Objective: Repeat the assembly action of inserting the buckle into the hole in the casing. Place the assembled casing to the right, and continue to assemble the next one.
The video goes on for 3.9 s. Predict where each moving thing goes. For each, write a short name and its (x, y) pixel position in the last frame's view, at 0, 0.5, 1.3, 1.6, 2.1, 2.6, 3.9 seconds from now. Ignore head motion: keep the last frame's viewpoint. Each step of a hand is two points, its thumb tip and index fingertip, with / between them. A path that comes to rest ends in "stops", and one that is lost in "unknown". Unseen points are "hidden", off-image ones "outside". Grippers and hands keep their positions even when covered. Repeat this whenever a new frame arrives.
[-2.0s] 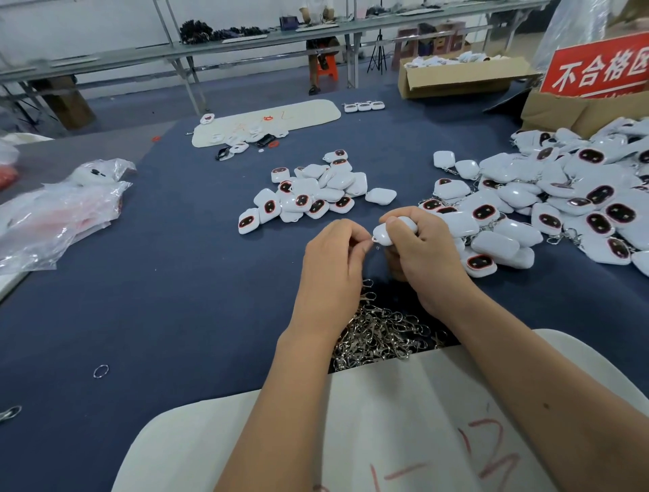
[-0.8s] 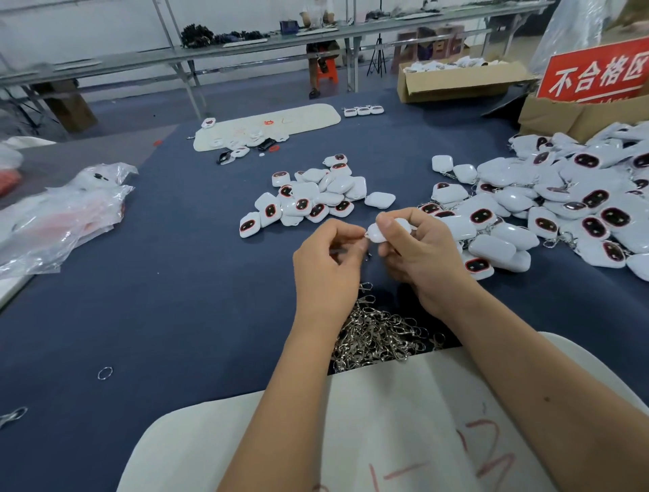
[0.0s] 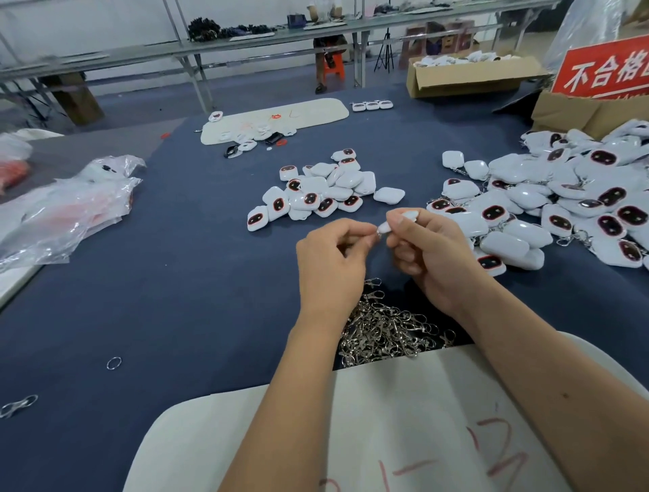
white remote casing with red-black button panel: (398, 221) (392, 217) (396, 212) (391, 215) (440, 205) hidden (408, 208)
white remote casing with red-black button panel: (389, 195) (389, 195) (389, 195) (389, 195) (389, 195) (381, 193) (404, 237)
metal buckle with ring: (377, 234) (365, 223) (368, 219) (364, 222) (413, 234) hidden hidden
left hand: (367, 240)/(375, 234) (361, 229)/(360, 225) (366, 232)/(369, 230) (358, 231)/(362, 232) (377, 238)/(380, 231) (341, 244)/(351, 248) (355, 246)/(347, 235)
right hand: (390, 218)/(389, 222) (391, 216)/(383, 209) (392, 215)/(385, 203) (388, 218)/(381, 207) (423, 202)/(443, 188) (376, 228)/(376, 195) (377, 227)/(381, 245)

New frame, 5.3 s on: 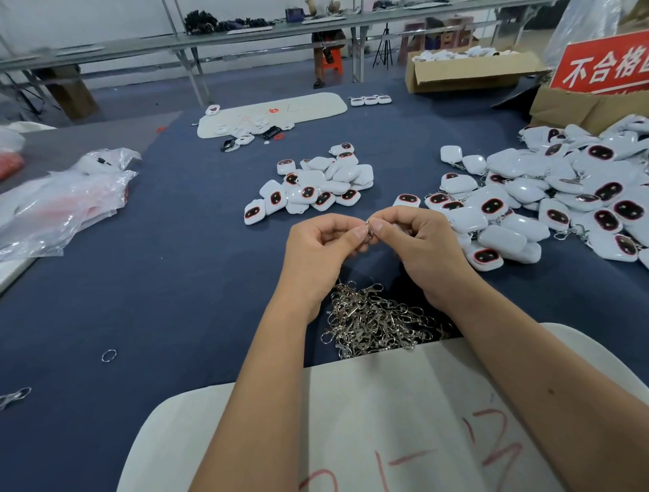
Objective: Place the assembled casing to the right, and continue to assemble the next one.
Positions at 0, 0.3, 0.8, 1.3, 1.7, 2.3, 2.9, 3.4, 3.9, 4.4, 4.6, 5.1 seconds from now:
white remote casing with red-black button panel: (406, 229) (406, 230) (400, 233) (405, 230) (398, 238) (404, 231) (394, 242) (401, 235) stops
metal buckle with ring: (369, 231) (368, 230) (364, 236) (367, 232) (364, 243) (370, 240) (364, 247) (368, 242) (367, 244) stops
left hand: (360, 233)/(366, 232) (359, 233)/(367, 231) (354, 231)/(362, 235) (358, 229)/(365, 233) (351, 240)/(361, 245) (360, 230)/(366, 234) (350, 238)/(359, 243) (354, 239)/(363, 242) (355, 239)/(363, 240) (352, 240)/(362, 240) (353, 239)/(363, 241) (353, 233)/(359, 238)
right hand: (372, 223)/(365, 229) (372, 223)/(366, 228) (368, 230)/(360, 229) (373, 227)/(367, 233) (374, 231)/(368, 237) (372, 230)/(364, 233) (364, 242)/(362, 245) (370, 235)/(365, 237) stops

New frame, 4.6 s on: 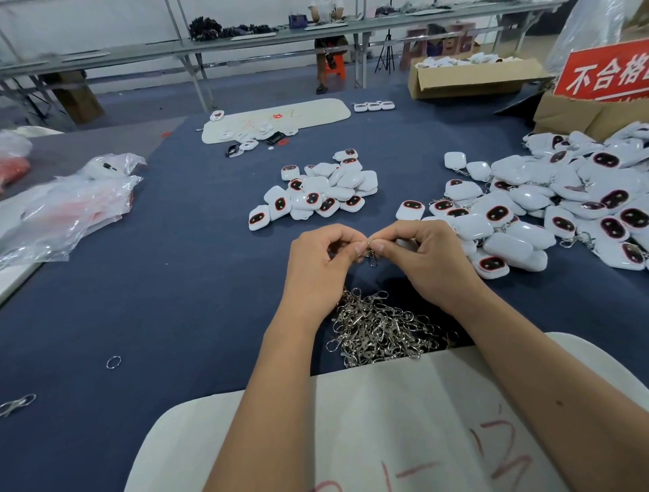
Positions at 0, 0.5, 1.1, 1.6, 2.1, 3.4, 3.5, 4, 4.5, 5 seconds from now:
white remote casing with red-black button panel: (406, 244) (405, 245) (412, 236) (397, 230) (396, 233) (399, 233) (399, 233) (394, 230) (398, 223) (393, 223)
metal buckle with ring: (369, 255) (367, 251) (375, 239) (372, 250) (379, 260) (384, 250) (383, 254) (371, 255) (379, 244) (365, 243)
left hand: (358, 245)/(368, 248) (358, 240)/(364, 245) (365, 231)/(373, 235) (357, 242)/(367, 250) (360, 251)/(370, 259) (370, 251)/(381, 243) (374, 248)/(379, 243) (363, 244)/(370, 245) (371, 236)/(371, 230) (361, 236)/(364, 228)
right hand: (374, 244)/(367, 245) (373, 243)/(369, 241) (380, 234)/(376, 233) (384, 231)/(396, 213) (390, 219)/(382, 222) (396, 219)/(397, 227) (395, 218)/(397, 228) (382, 215)/(386, 224) (399, 207)/(392, 219) (387, 219)/(382, 219)

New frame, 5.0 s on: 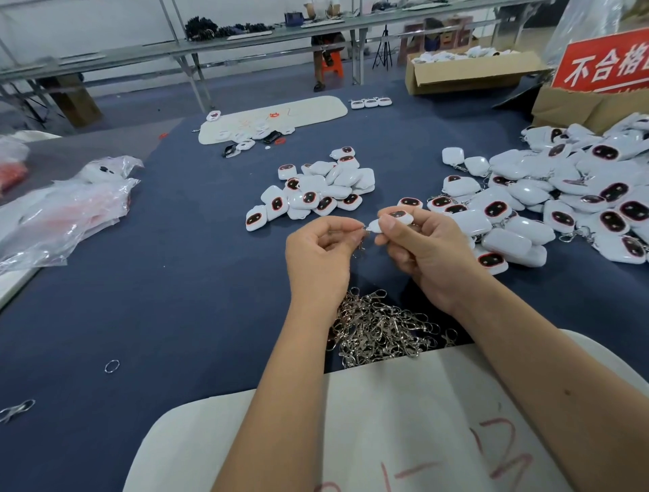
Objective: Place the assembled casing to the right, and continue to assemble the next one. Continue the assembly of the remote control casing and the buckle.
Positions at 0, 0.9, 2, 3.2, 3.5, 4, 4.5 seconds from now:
white remote casing with red-black button panel: (390, 221) (390, 214) (389, 215) (422, 205) stops
metal buckle with ring: hidden hidden hidden hidden hidden (350, 289) (329, 254)
white remote casing with red-black button panel: (326, 206) (326, 206) (326, 206) (326, 206) (319, 217) (304, 229) (304, 229)
left hand: (358, 235)/(361, 226) (362, 232)/(361, 225) (358, 232)/(365, 238) (322, 249)/(310, 241) (320, 247)/(316, 242) (352, 276)/(353, 274) (351, 253)/(349, 259)
right hand: (383, 218)/(379, 217) (388, 214)/(378, 205) (386, 215)/(380, 206) (329, 227)/(326, 189) (323, 223)/(319, 199) (376, 237)/(371, 250) (352, 245)/(352, 256)

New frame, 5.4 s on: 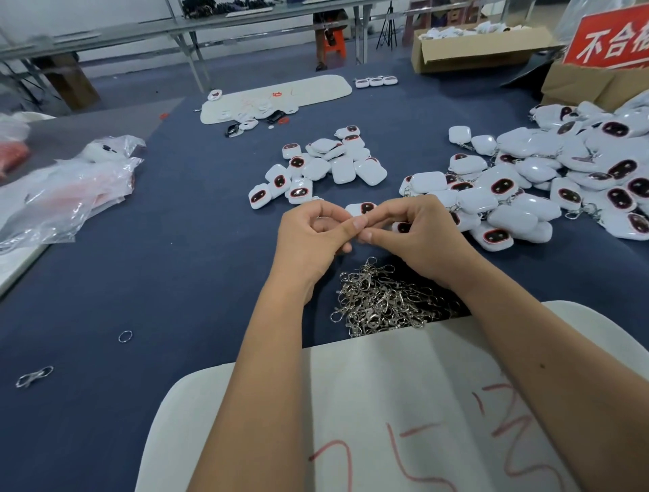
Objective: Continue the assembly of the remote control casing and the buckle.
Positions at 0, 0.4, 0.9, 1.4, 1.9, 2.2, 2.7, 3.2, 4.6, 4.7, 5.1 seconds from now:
white remote casing with red-black button panel: (402, 228) (405, 223) (405, 251) (403, 252) (402, 253) (401, 249) (403, 248) (399, 243) (407, 244) (405, 243) (413, 218)
metal buckle with ring: (360, 232) (361, 222) (362, 221) (362, 222) (366, 223) (362, 231) (366, 226) (362, 223) (373, 227) (369, 225) (366, 223)
left hand: (361, 223)/(349, 226) (355, 221)/(354, 221) (355, 224)/(349, 223) (359, 229)/(357, 224) (365, 221)/(362, 224) (365, 218)/(359, 221) (361, 218)/(360, 217) (355, 220)/(360, 223) (357, 217)/(367, 221) (356, 214)/(364, 221) (351, 208)/(361, 217)
right hand: (363, 236)/(358, 227) (368, 222)/(364, 225) (370, 220)/(365, 222) (367, 225)/(364, 223) (366, 225)/(366, 226) (369, 214)/(362, 212) (370, 213)/(367, 219) (367, 222)/(365, 222) (371, 212)/(373, 213) (371, 210)/(372, 214) (410, 185)/(399, 194)

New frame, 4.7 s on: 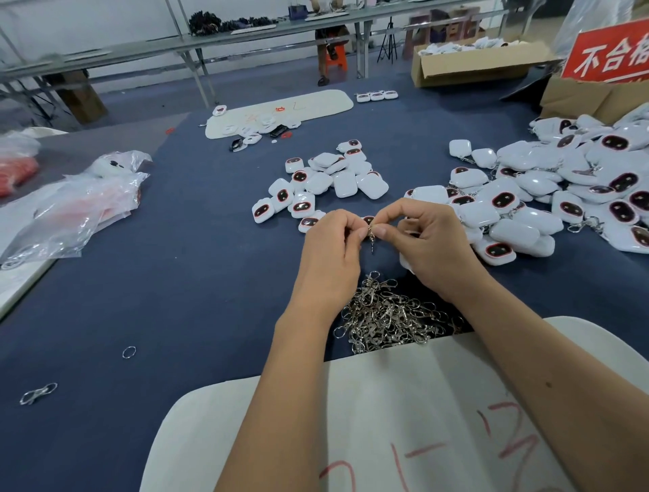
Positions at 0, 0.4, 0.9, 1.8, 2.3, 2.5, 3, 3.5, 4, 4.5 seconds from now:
white remote casing with red-black button panel: (408, 258) (415, 233) (396, 218) (399, 222) (397, 223) (401, 220) (425, 228) (408, 231) (412, 228) (414, 227)
metal buckle with ring: (371, 239) (368, 238) (380, 244) (377, 249) (377, 251) (381, 246) (386, 248) (373, 230) stops
left hand: (358, 229)/(366, 236) (353, 223)/(363, 232) (365, 231)/(374, 241) (362, 232)/(368, 241) (361, 233)/(368, 245) (364, 229)/(373, 237) (389, 253)/(387, 239) (364, 230)/(364, 230) (365, 236)/(368, 233) (365, 233)/(374, 228)
right hand: (373, 225)/(374, 229) (412, 201)/(401, 209) (394, 202)/(389, 210) (394, 206)/(392, 214) (394, 210)/(387, 216) (401, 209)/(401, 220) (426, 191)/(410, 215) (380, 219)/(367, 220) (381, 225)/(374, 223) (378, 227)/(380, 214)

